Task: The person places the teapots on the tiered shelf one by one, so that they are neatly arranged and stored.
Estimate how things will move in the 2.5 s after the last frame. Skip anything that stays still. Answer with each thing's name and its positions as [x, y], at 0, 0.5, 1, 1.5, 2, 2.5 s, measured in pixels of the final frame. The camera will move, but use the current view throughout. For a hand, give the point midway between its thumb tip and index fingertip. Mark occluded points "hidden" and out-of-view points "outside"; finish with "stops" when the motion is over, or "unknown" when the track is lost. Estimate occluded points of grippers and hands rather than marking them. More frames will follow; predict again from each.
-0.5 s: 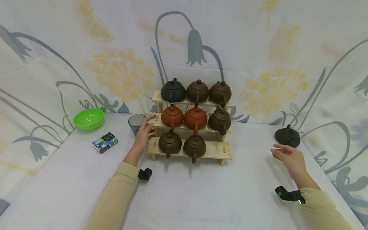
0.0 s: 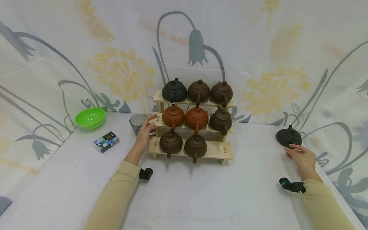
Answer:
dark green clay teapot: [289, 137] [289, 137] [286, 140] [275, 143] [253, 146] [241, 150]
right hand: [286, 147] [289, 146] [280, 147] [273, 150] [257, 157] [248, 166]

